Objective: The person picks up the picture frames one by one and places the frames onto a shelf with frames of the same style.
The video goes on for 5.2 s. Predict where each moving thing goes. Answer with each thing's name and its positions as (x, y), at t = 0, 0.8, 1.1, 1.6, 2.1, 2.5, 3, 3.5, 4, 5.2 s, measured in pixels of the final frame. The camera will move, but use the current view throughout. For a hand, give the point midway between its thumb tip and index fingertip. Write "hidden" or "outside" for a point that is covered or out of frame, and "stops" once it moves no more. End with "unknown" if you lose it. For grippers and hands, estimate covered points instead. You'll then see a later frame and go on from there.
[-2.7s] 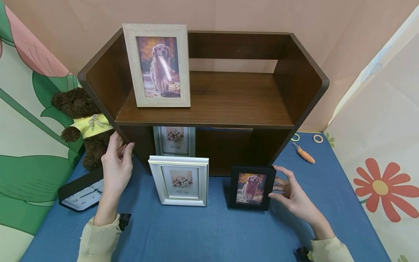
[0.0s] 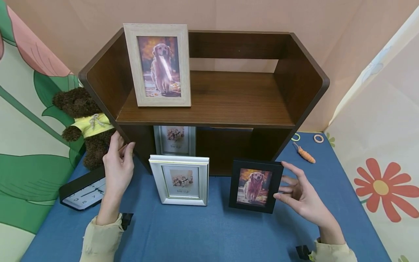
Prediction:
black picture frame with dog photo: (255, 186) (255, 186) (254, 184) (254, 183) (254, 180) (254, 178) (255, 175) (255, 173) (254, 169) (255, 151)
right hand: (276, 179) (277, 177) (277, 176) (278, 174) (279, 173) (279, 171) (281, 169) (280, 165) (279, 159) (287, 140)

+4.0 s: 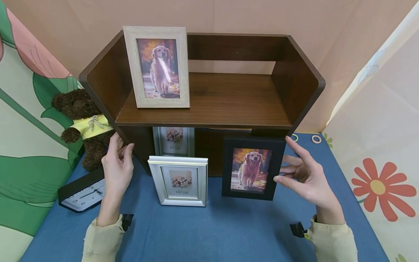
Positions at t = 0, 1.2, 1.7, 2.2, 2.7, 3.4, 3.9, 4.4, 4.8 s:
black picture frame with dog photo: (252, 170) (253, 151) (256, 143) (257, 133) (258, 122) (258, 99) (252, 80) (244, 75) (241, 70)
right hand: (277, 159) (285, 141) (289, 133) (290, 122) (291, 110) (295, 88) (286, 68) (276, 61) (271, 57)

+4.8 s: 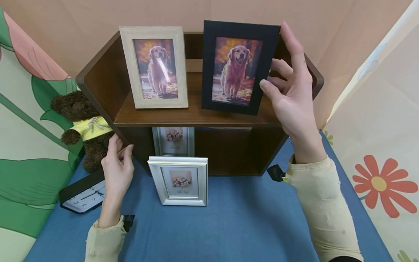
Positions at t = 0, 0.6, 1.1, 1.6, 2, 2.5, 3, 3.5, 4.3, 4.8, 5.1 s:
right hand: (268, 55) (270, 52) (269, 52) (266, 54) (266, 56) (267, 58) (269, 75) (266, 103) (242, 148) (229, 168) (222, 174)

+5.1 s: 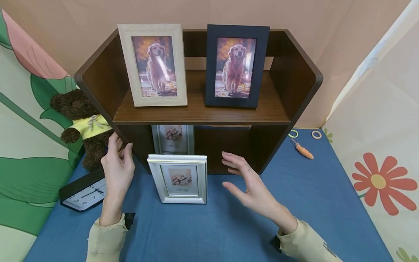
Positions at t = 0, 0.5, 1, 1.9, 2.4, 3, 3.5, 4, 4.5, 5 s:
right hand: (220, 170) (212, 178) (206, 183) (199, 185) (198, 184) (199, 183) stops

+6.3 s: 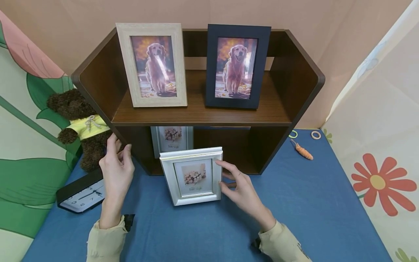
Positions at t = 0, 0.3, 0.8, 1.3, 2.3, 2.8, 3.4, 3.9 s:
silver picture frame with flower photo: (193, 177) (197, 172) (206, 166) (215, 161) (224, 148) (224, 146) (223, 144) (223, 142)
right hand: (215, 174) (219, 170) (226, 165) (235, 159) (242, 144) (242, 141) (241, 139) (241, 138)

